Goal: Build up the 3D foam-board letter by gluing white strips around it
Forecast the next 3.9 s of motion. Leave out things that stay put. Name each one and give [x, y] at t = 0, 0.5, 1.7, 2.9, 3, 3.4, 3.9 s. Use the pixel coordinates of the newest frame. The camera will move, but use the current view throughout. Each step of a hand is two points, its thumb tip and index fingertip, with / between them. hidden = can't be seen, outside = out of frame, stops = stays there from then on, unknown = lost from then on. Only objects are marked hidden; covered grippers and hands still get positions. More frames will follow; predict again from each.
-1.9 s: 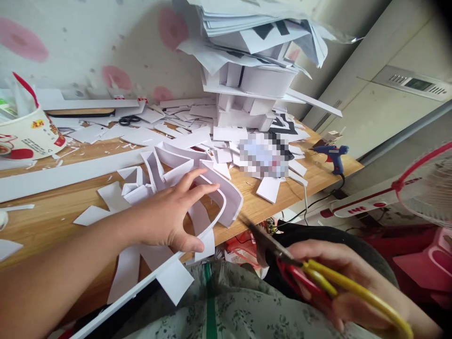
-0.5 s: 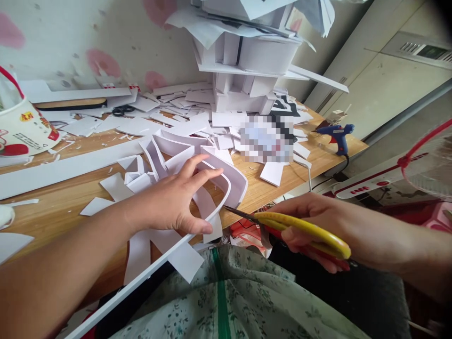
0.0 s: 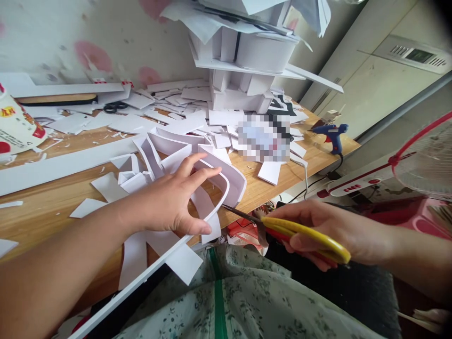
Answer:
scissors with yellow and red handles: [282, 232] [275, 250] [286, 248] [310, 140] [306, 143] [315, 148] [315, 148]
long white foam strip: [169, 254] [172, 252] [168, 254] hidden hidden [180, 246] [156, 281]
right hand: [287, 251]/[268, 241] [285, 278]/[257, 243] [295, 287]/[265, 256] [310, 142]/[313, 141] [307, 141]/[310, 140] [271, 166]/[255, 156] [206, 188]/[208, 188]

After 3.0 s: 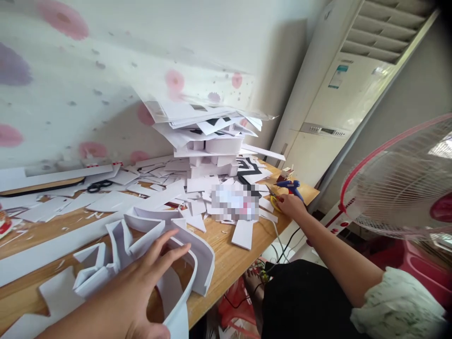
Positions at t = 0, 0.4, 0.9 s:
right hand: [275, 197]/[278, 196] [232, 244]/[219, 234] [176, 275]/[179, 273]

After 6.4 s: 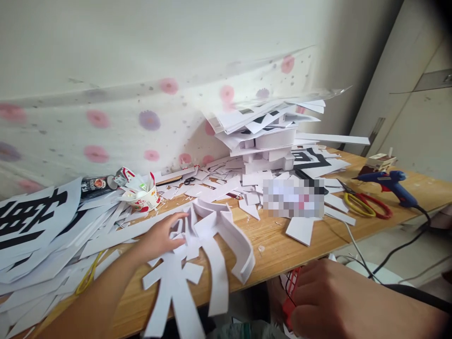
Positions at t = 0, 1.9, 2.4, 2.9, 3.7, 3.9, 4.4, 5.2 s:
white foam-board letter: [198, 240] [208, 235] stops
black utility knife: [302, 176] [302, 176] [302, 176] [308, 178] [250, 206] [239, 212] [244, 203] [226, 207]
medium white foam strip: hidden [190, 198] [226, 270] [216, 205] [212, 210] stops
left hand: [182, 239]/[188, 216] [174, 219]/[179, 209] unknown

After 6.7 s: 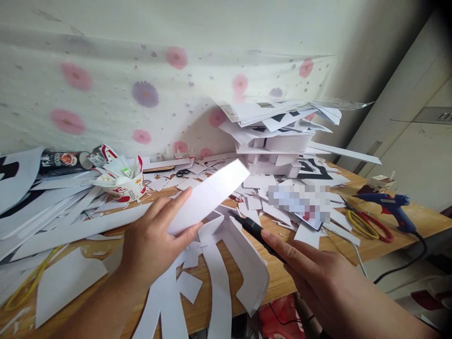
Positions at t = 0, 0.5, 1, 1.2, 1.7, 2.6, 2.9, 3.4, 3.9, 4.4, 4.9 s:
black utility knife: [254, 231] [269, 218] hidden hidden hidden hidden hidden [273, 234] hidden hidden hidden
medium white foam strip: [206, 198] [223, 206] [231, 246] [235, 248] [235, 261] [226, 262] [223, 250] [141, 216] [100, 275] hidden hidden
short white foam piece: hidden hidden hidden hidden hidden hidden hidden [310, 226] [267, 266] [242, 244] [243, 259]
left hand: [191, 215]/[188, 189] [200, 224]/[202, 196] [208, 251]/[224, 221] [212, 258]/[225, 224] [215, 276]/[224, 229] [209, 264]/[222, 225] [208, 252]/[221, 219] [143, 208]/[141, 180] [260, 268]/[254, 270] [240, 268]/[237, 264] [220, 252]/[222, 260]
right hand: [296, 271]/[263, 234] [281, 231]/[271, 211] [259, 269]/[256, 216] [262, 277]/[255, 219] [272, 296]/[259, 224] [264, 298]/[252, 223] [259, 272]/[258, 214] [299, 249]/[298, 204] [269, 282]/[261, 237] [240, 258]/[242, 227] [250, 298]/[240, 258]

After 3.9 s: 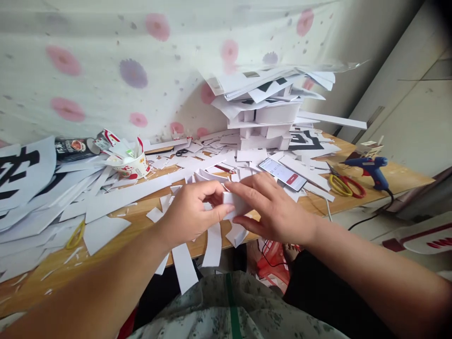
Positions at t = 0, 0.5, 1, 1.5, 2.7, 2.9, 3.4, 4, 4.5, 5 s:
short white foam piece: [234, 203] [221, 195] [228, 211] [226, 210] [227, 208] [227, 208] [227, 211] stops
left hand: [229, 205]/[225, 207] [219, 210]/[216, 207] [209, 206]/[211, 212] [209, 207]/[218, 206] [209, 203]/[220, 194] [209, 202]/[221, 195] [207, 203]/[223, 198] [205, 206]/[224, 198] stops
right hand: [236, 214]/[227, 183] [219, 203]/[224, 185] [230, 233]/[226, 211] [237, 227]/[225, 213] [224, 208]/[231, 213] [224, 207]/[231, 214] [223, 209]/[232, 214] [237, 220]/[234, 220] [240, 222]/[242, 223] [234, 230]/[237, 220]

